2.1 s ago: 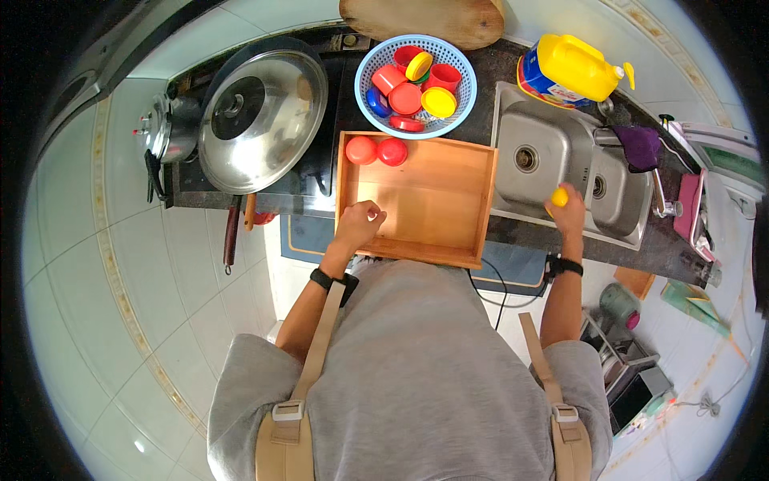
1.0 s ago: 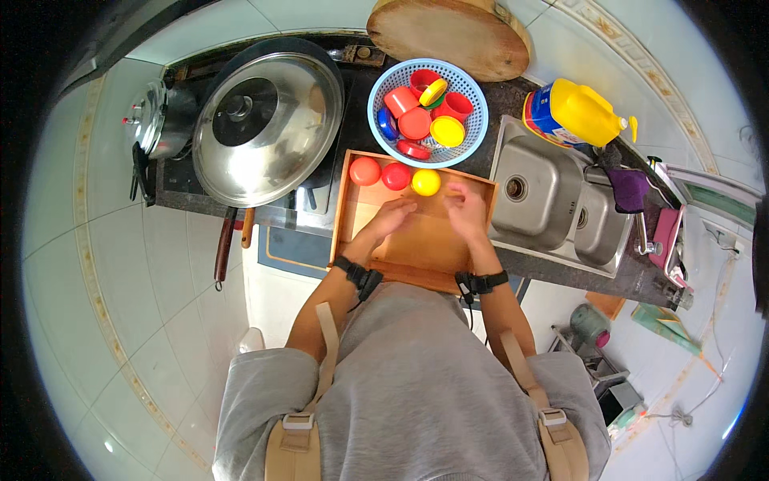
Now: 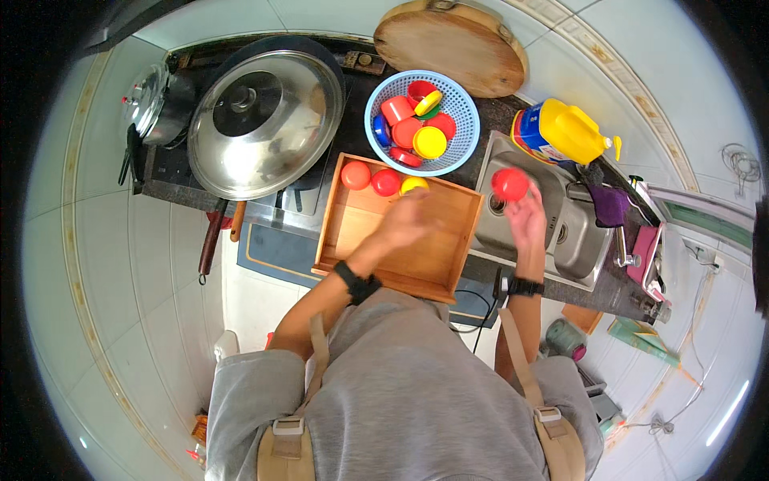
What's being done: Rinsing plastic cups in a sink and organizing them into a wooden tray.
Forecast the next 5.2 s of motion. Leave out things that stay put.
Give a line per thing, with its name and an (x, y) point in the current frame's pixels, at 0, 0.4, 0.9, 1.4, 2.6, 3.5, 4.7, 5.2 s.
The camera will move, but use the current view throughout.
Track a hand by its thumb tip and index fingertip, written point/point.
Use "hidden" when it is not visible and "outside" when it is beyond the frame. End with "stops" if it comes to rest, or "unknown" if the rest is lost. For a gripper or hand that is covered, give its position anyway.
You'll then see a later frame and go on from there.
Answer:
red plastic cup: (509, 184) (533, 254) (525, 235) (535, 235) (439, 198) (439, 195) (436, 203) (436, 203)
salmon plastic cup: (396, 109) (396, 109) (396, 109) (401, 103) (433, 240) (459, 214) (463, 207) (460, 213)
left hand: (439, 223)/(434, 201) (522, 276)/(541, 236) (435, 209)/(427, 202) (387, 102)/(383, 89) (425, 250)/(441, 225) (427, 228)/(446, 199) (411, 239)/(439, 209) (408, 235)/(438, 210)
right hand: (529, 193)/(526, 181) (529, 260)/(536, 239) (559, 223)/(553, 210) (534, 236)/(545, 220) (461, 231)/(466, 219) (442, 232)/(466, 205) (442, 237)/(462, 202) (443, 248)/(462, 217)

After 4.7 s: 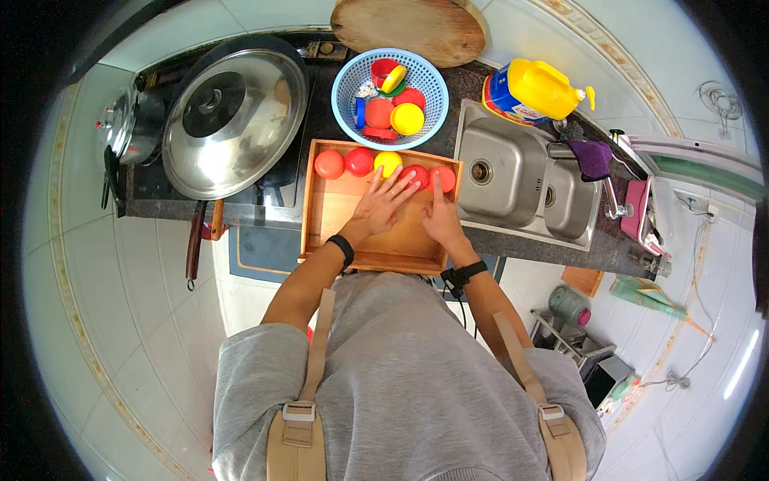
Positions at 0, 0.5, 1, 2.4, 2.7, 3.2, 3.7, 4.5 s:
salmon plastic cup: (442, 178) (440, 184) (439, 180) (351, 195) (335, 188) stops
red plastic cup: (383, 71) (383, 71) (383, 71) (383, 71) (383, 71) (383, 71) (395, 77) (358, 136)
yellow plastic lid: (393, 79) (393, 79) (393, 79) (393, 79) (393, 79) (393, 79) (408, 89) (411, 119)
left hand: (395, 217)/(418, 182) (391, 213)/(417, 183) (392, 210)/(419, 184) (363, 218)/(362, 209) (346, 210)/(346, 201) (347, 177)/(336, 163) (339, 178)/(332, 172) (354, 137)/(355, 127)
right hand: (425, 211)/(441, 173) (428, 222)/(442, 188) (439, 191)/(442, 173) (388, 197)/(389, 186) (396, 202)/(398, 197) (401, 97)/(401, 91) (408, 83)/(420, 79) (428, 120)/(432, 117)

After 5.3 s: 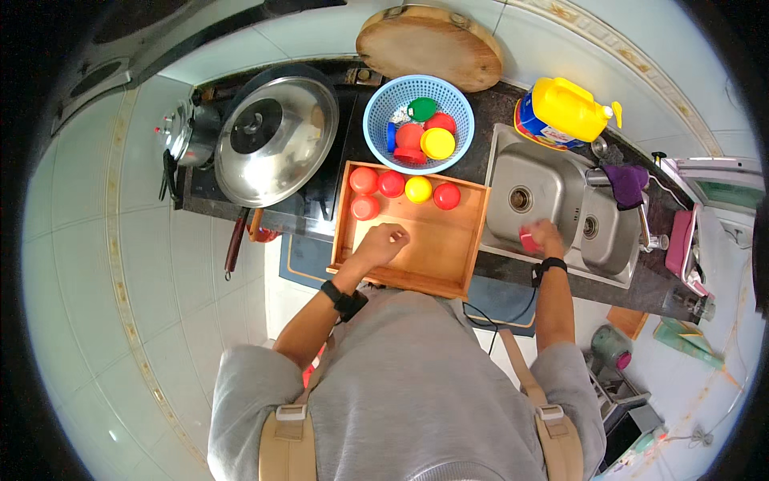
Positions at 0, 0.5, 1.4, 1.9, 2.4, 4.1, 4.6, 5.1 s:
red plastic cup: (530, 239) (540, 221) (387, 212) stops
yellow plastic lid: (437, 143) (437, 143) (437, 143) (434, 145) (440, 181) (438, 226) (414, 222) (414, 217)
yellow plastic lid: hidden hidden hidden hidden (438, 191) (503, 254) (445, 224) (446, 222)
left hand: (407, 238)/(405, 236) (385, 234)/(380, 235) (384, 226)/(390, 225) (370, 236)/(377, 238) (380, 230)/(386, 230) (430, 217)/(443, 220) (411, 227)/(413, 232) (413, 231)/(407, 248)
right hand: (534, 207)/(528, 214) (531, 212)/(540, 213) (401, 226)/(406, 215) (440, 137)/(433, 125) (450, 174)/(451, 165) (512, 254)/(511, 245) (445, 238)/(453, 227) (457, 244)/(467, 234)

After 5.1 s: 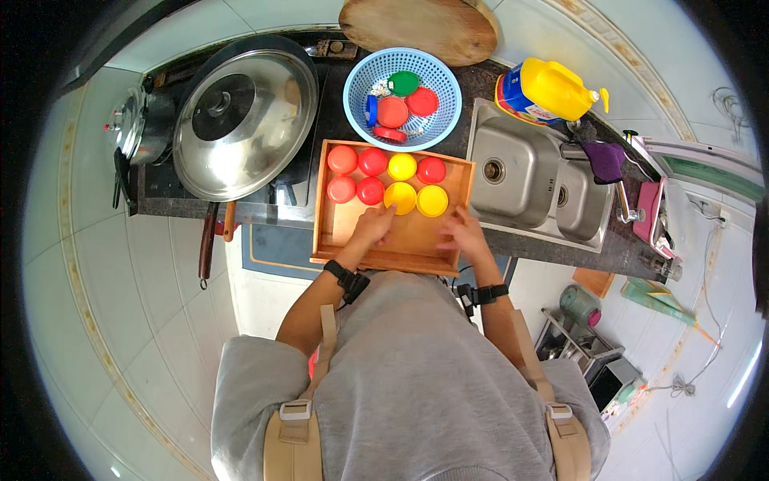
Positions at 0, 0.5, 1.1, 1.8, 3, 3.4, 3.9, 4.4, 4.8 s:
handful of small white dice: (380, 88) (380, 88) (374, 92) (400, 70) hidden hidden (425, 202) (417, 205) (412, 202)
left hand: (396, 207)/(388, 225) (402, 197)/(393, 206) (339, 209)/(344, 212) (335, 213)/(343, 215) (442, 202)/(441, 206) (389, 208)/(393, 215) (398, 194)/(411, 193) (395, 202)/(405, 202) (398, 209)/(407, 208)
right hand: (444, 219)/(450, 208) (419, 128)/(418, 121) (383, 98)/(371, 95) (389, 81)/(391, 76) (648, 186)/(637, 215) (520, 194)/(517, 204) (430, 188)/(415, 190) (419, 198)/(410, 196) (416, 204)/(412, 198)

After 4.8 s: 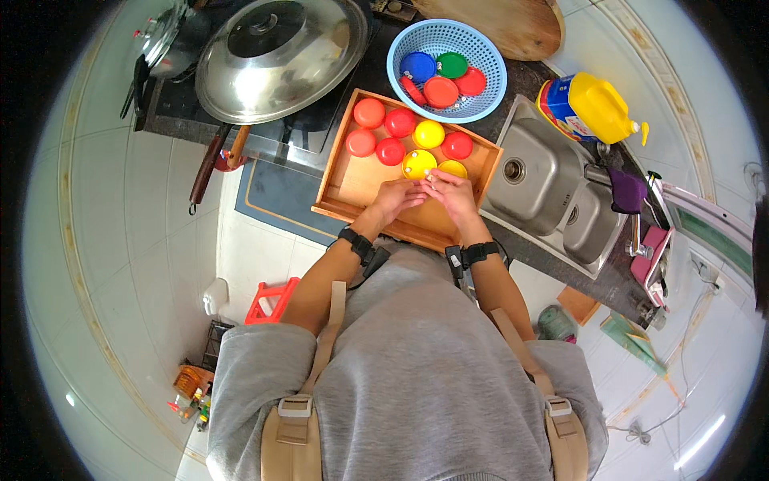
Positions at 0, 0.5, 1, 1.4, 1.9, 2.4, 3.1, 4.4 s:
handful of small white dice: (430, 176) (438, 185) (417, 165) stops
blue plastic lid: (417, 67) (417, 67) (417, 67) (417, 67) (425, 65) (424, 72) (434, 45) (402, 68)
salmon plastic lid: (441, 91) (441, 91) (441, 91) (441, 91) (441, 91) (441, 91) (448, 102) (477, 80)
red plastic lid: (412, 90) (412, 90) (412, 90) (412, 90) (412, 90) (412, 90) (412, 90) (476, 101)
left hand: (412, 180)/(421, 182) (412, 184)/(419, 189) (417, 185)/(423, 189) (414, 166)/(415, 171) (418, 78)/(424, 75) (423, 58)/(432, 52) (414, 56)/(420, 40) (398, 85)/(392, 72)
right hand: (433, 179)/(430, 172) (443, 177)/(436, 180) (456, 173)/(443, 176) (465, 178)/(459, 174) (489, 197)/(479, 194) (495, 187)/(485, 182) (451, 101)/(463, 96) (493, 92)/(497, 85)

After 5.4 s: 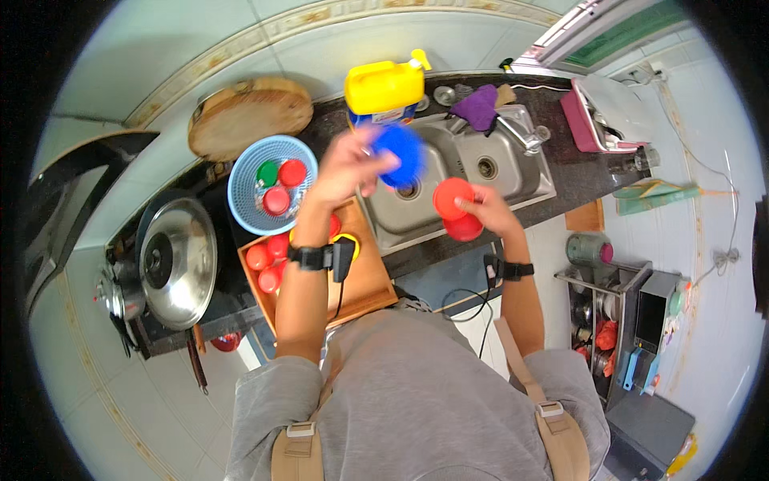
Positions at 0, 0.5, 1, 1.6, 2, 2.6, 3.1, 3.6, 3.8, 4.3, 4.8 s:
blue plastic lid: (396, 155) (388, 214) (325, 296) (303, 296) (293, 303) stops
salmon plastic lid: (454, 198) (433, 211) (355, 256) (358, 275) (367, 277) (362, 283) stops
red plastic lid: (463, 224) (440, 239) (363, 277) (342, 283) (342, 282) (326, 283) (361, 237) (453, 201) (446, 161) (440, 155) (432, 171)
purple cloth: (476, 108) (476, 108) (476, 108) (476, 108) (476, 108) (475, 103) (494, 100) (462, 201) (453, 175) (448, 173) (456, 172)
left hand: (392, 161)/(394, 145) (382, 218)/(379, 208) (322, 294)/(321, 294) (309, 293)/(299, 291) (353, 294)/(342, 281) (320, 294)/(310, 289) (354, 240)/(345, 241) (445, 183)/(445, 179) (434, 159)/(431, 156) (429, 156)/(423, 159) (420, 173)/(423, 180)
right hand: (456, 201)/(452, 196) (438, 210)/(432, 211) (358, 252)/(357, 253) (360, 270)/(362, 263) (373, 267)/(372, 256) (459, 109)/(459, 98) (501, 92)/(492, 87) (460, 181)/(448, 163) (452, 160)/(445, 148) (451, 159)/(444, 141) (454, 172)/(446, 157)

